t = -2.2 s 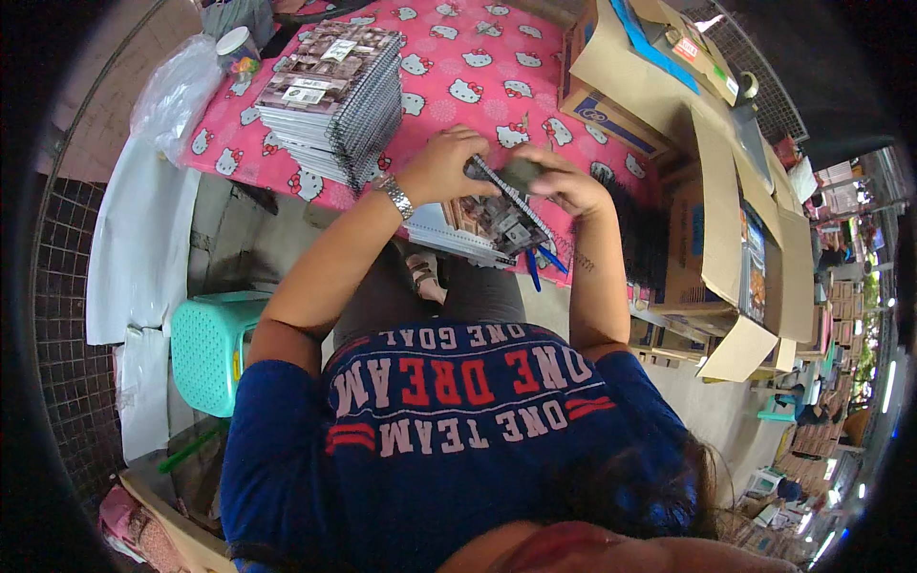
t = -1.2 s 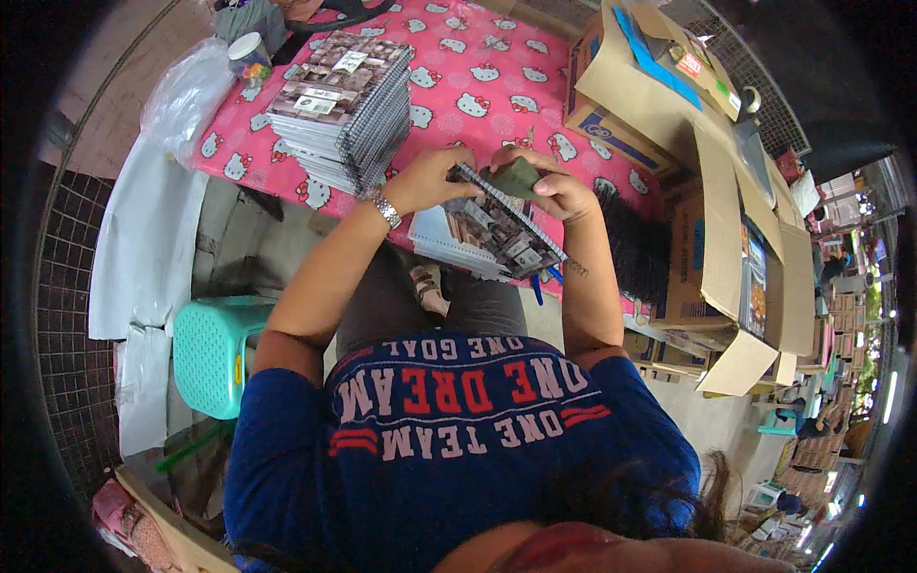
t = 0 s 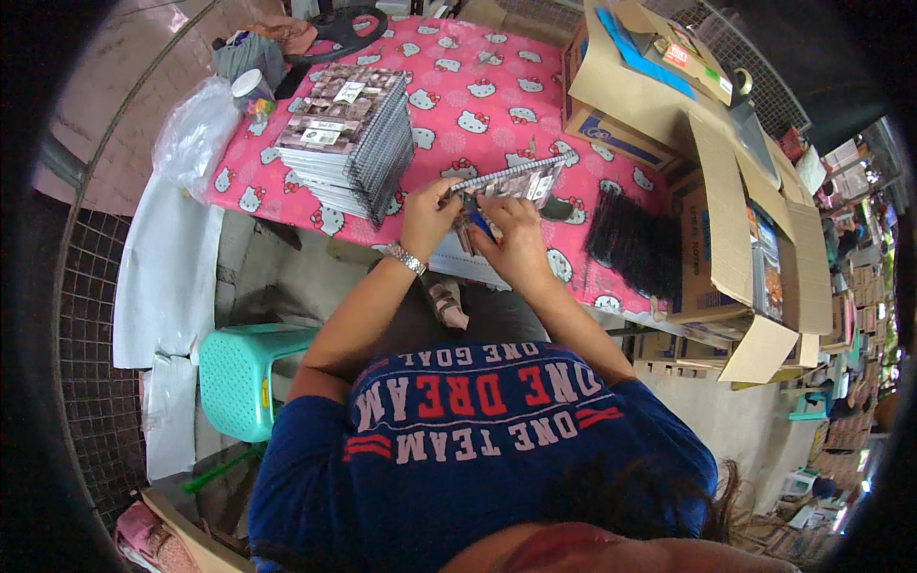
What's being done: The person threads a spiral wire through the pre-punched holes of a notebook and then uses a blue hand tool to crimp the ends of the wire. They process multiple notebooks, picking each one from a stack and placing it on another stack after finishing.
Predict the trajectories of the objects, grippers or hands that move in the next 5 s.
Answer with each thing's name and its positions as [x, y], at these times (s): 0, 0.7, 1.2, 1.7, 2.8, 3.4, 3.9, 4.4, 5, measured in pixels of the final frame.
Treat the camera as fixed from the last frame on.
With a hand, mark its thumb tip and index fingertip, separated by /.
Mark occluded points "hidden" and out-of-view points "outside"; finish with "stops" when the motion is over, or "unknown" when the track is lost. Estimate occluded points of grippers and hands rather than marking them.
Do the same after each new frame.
spiral notebook with photo cover: [509, 186] [337, 32] [320, 113] [305, 76] [337, 110] [370, 108] stops
spiral notebook with photo cover: [458, 258] [458, 258] [458, 258] [458, 258] [458, 258] [458, 258] [503, 227] [531, 205] [501, 224]
blue-handled pliers: [477, 219] [551, 275] [563, 279] stops
black spiral wire: hidden hidden hidden hidden hidden [651, 244] [590, 235] [557, 235] [526, 268]
left hand: [460, 197]/[462, 182] outside [349, 64]/[337, 30] [284, 40]/[292, 37] [332, 96]/[327, 75] [433, 140]/[433, 105] [481, 267]/[497, 253] [491, 206]/[500, 191] [486, 268]/[488, 248]
right hand: [477, 229]/[483, 200] [546, 271]/[554, 253] [612, 224]/[622, 215] [627, 233]/[636, 228] [622, 234]/[635, 235] [663, 227]/[662, 226] [589, 244]/[590, 226] [551, 241]/[548, 233] [527, 273]/[518, 271]

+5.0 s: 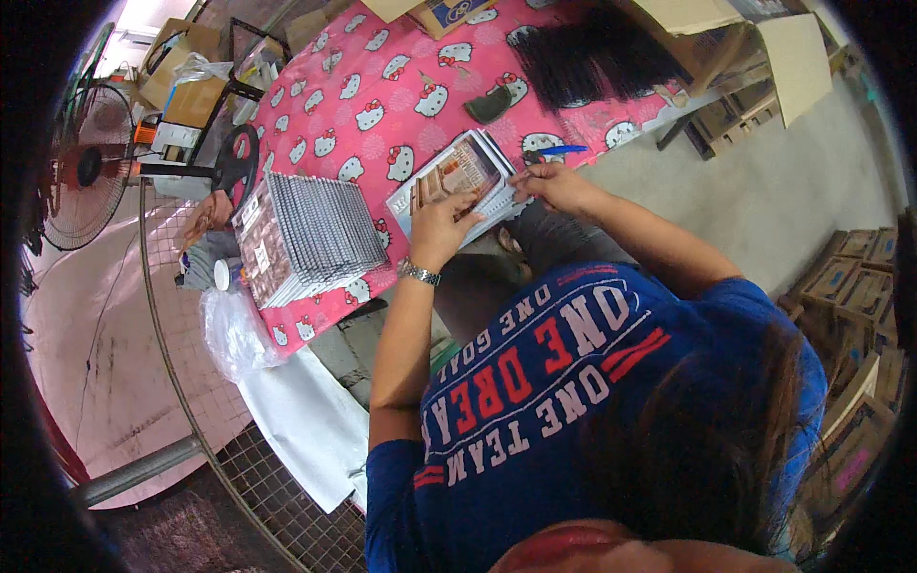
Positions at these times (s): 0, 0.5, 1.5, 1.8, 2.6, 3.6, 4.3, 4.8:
spiral notebook with photo cover: [447, 179] [446, 175] [419, 190] [421, 193] [423, 191] [433, 201] [429, 187] [431, 195]
dark green rubber pad: [489, 105] [489, 105] [489, 105] [489, 105] [489, 105] [477, 154] [457, 162] [436, 161]
black spiral wire: [516, 179] [524, 158] [469, 151] [470, 155] [474, 151] [473, 183] [452, 177] [439, 183]
left hand: [482, 215]/[470, 198] [448, 192]/[441, 181] [454, 177]/[445, 166] [455, 176]/[448, 165] [472, 177]/[461, 156] [479, 192]/[445, 180] [473, 191]/[433, 170] [454, 193]/[416, 177]
right hand: [520, 184]/[514, 187] [520, 160]/[511, 158] [481, 161]/[460, 153] [486, 161]/[463, 152] [477, 163]/[465, 137] [494, 160]/[452, 165] [486, 164]/[445, 163] [459, 161]/[424, 162]

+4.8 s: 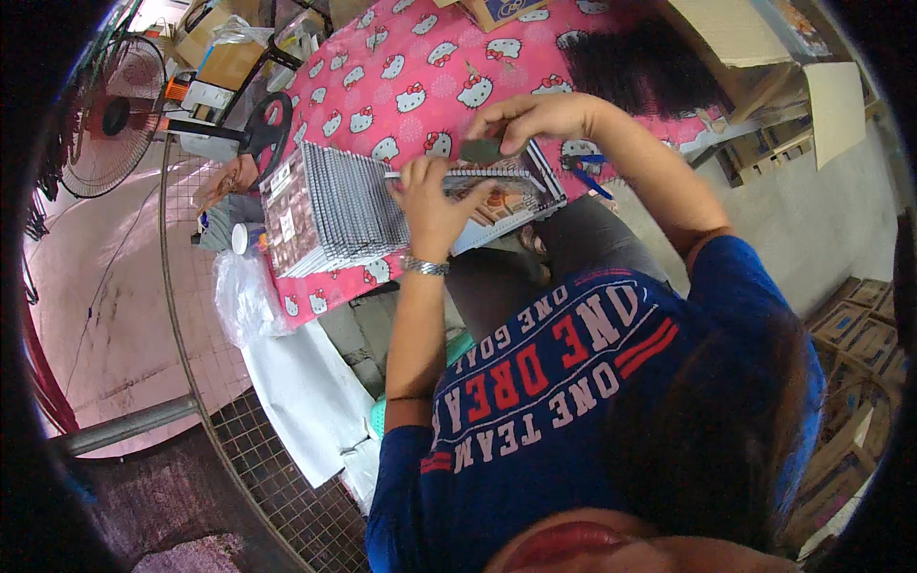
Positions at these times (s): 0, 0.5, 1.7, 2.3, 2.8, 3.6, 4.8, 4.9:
spiral notebook with photo cover: [466, 183] [477, 184] [495, 184] [483, 148] [477, 142] [482, 128] [294, 215] [292, 214]
blue-handled pliers: [585, 169] [585, 169] [585, 169] [585, 169] [568, 151] [470, 192] [582, 159] [582, 159]
dark green rubber pad: [481, 150] [488, 156] [447, 155] [493, 125] [527, 105] stops
black spiral wire: [480, 173] [485, 171] [486, 174] [471, 135] [465, 129] [475, 118] [317, 206] [317, 203]
left hand: [492, 185]/[456, 163] [489, 183]/[456, 166] [453, 183]/[436, 175] [433, 175]/[426, 169] [442, 179]/[434, 170] [443, 177]/[435, 157] [277, 174]/[267, 149] [279, 203]/[268, 182]
right hand: [505, 154]/[468, 150] [512, 154]/[467, 150] [471, 158]/[444, 157] [523, 103]/[524, 81] [572, 165]/[572, 135] [489, 202]/[477, 159] [577, 112]/[581, 100] [589, 84]/[595, 74]

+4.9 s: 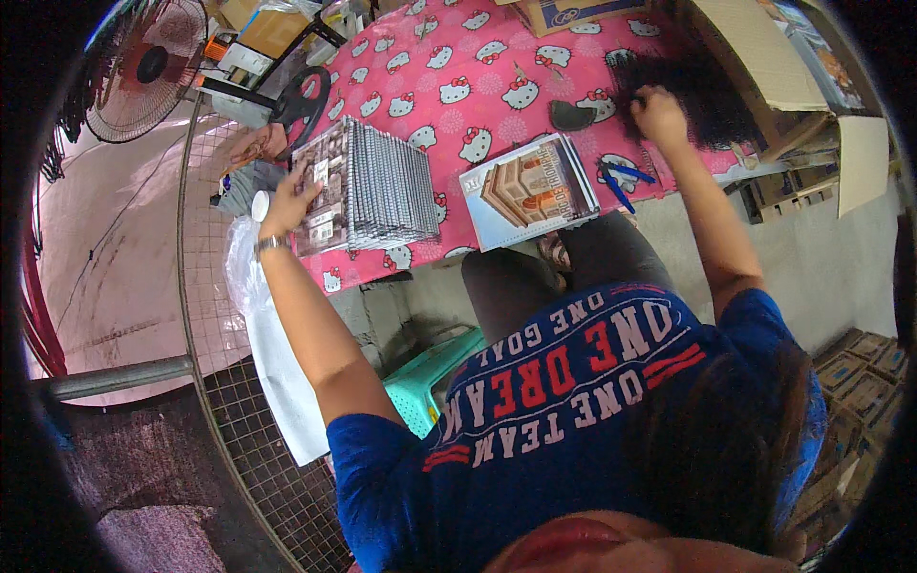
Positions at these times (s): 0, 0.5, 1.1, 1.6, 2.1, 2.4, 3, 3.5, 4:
spiral notebook with photo cover: [520, 192] [520, 192] [520, 192] [520, 192] [549, 178] [541, 180] [534, 180] [535, 179] [527, 181]
black spiral wire: hidden hidden hidden [666, 91] [614, 158] [592, 198] [588, 194] [577, 182] [581, 185]
left hand: [312, 176]/[302, 153] [312, 177]/[301, 164] [548, 228]/[550, 207] [546, 223]/[551, 206] [542, 217]/[545, 201] [540, 215]/[542, 198] [535, 207]/[538, 190] [530, 205]/[533, 189] [532, 201]/[541, 174]
right hand: [633, 105]/[640, 97] [654, 100]/[660, 91] [652, 95]/[655, 82] [660, 89]/[665, 78] [622, 160]/[609, 154] [595, 212]/[585, 197] [578, 206]/[579, 187] [569, 196]/[573, 182] [568, 200]/[581, 181]

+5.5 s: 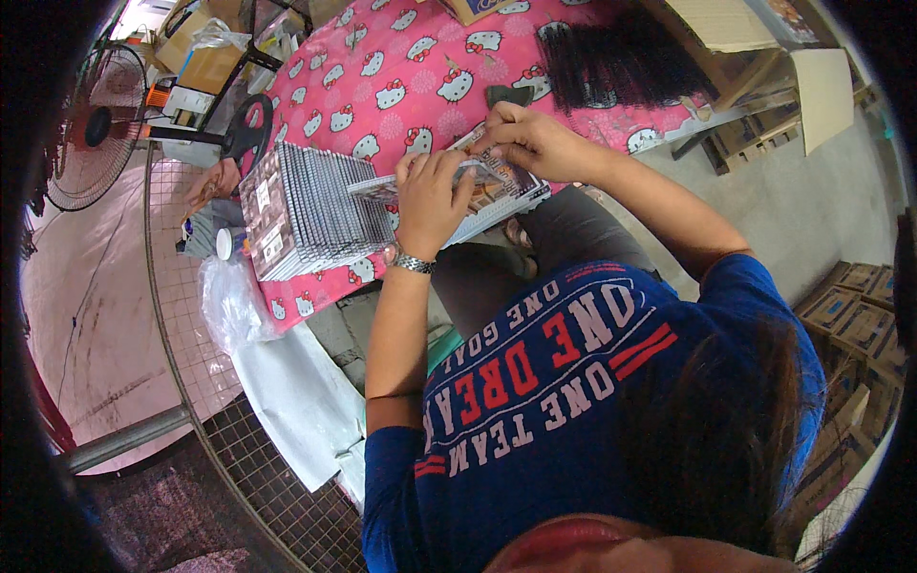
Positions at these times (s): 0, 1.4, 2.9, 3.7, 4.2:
spiral notebook with photo cover: [430, 183] [446, 182] [448, 174] [462, 174] [467, 174]
dark green rubber pad: [509, 96] [501, 121] [486, 147] [467, 140] [441, 141]
black spiral wire: [480, 146] [493, 179] [476, 168] [473, 164] [459, 162]
left hand: [470, 172]/[462, 159] [484, 185]/[476, 171] [476, 178]/[445, 161] [463, 177]/[435, 160] [432, 170]/[408, 160]
right hand: [498, 155]/[479, 148] [491, 124]/[480, 132] [490, 163]/[473, 157] [465, 155]/[452, 155] [435, 140]/[421, 145]

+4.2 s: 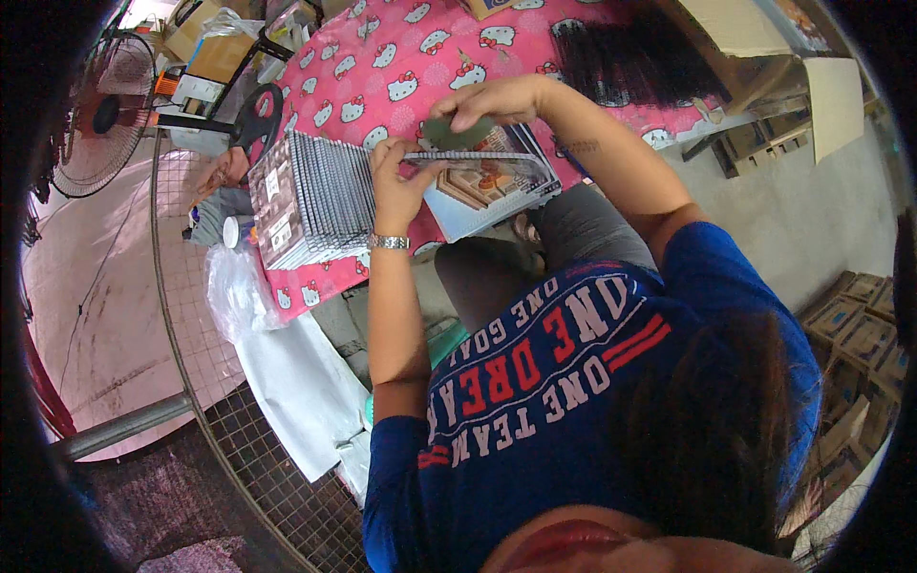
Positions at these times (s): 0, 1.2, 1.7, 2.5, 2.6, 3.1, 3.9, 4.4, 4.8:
spiral notebook with photo cover: [480, 168] [462, 141] [469, 147] [477, 144] [476, 146] [437, 137] [274, 202] stops
blue-handled pliers: [577, 153] [577, 153] [572, 149] [453, 199] [451, 206] [485, 182] [575, 159] stops
dark green rubber pad: [456, 133] hidden hidden [494, 104] stops
black spiral wire: [473, 155] [444, 124] [454, 128] [466, 136] [464, 137] [418, 117] [298, 189] hidden hidden
black spiral wire: hidden hidden hidden hidden hidden hidden hidden [572, 43] [572, 99]
left hand: [444, 162]/[421, 151] [417, 169]/[407, 158] [421, 175]/[409, 167] [422, 192]/[419, 171] [427, 189]/[420, 171] [375, 175]/[370, 170] [257, 246]/[255, 244] [466, 199]/[452, 174] [515, 218]/[513, 194]
right hand: [450, 131]/[435, 137] [512, 93]/[520, 82] [582, 164]/[586, 135] [479, 222]/[451, 177] [477, 224]/[448, 180] [501, 194]/[483, 155] [561, 74]/[572, 65] [565, 39]/[563, 37] [572, 103]/[566, 100]

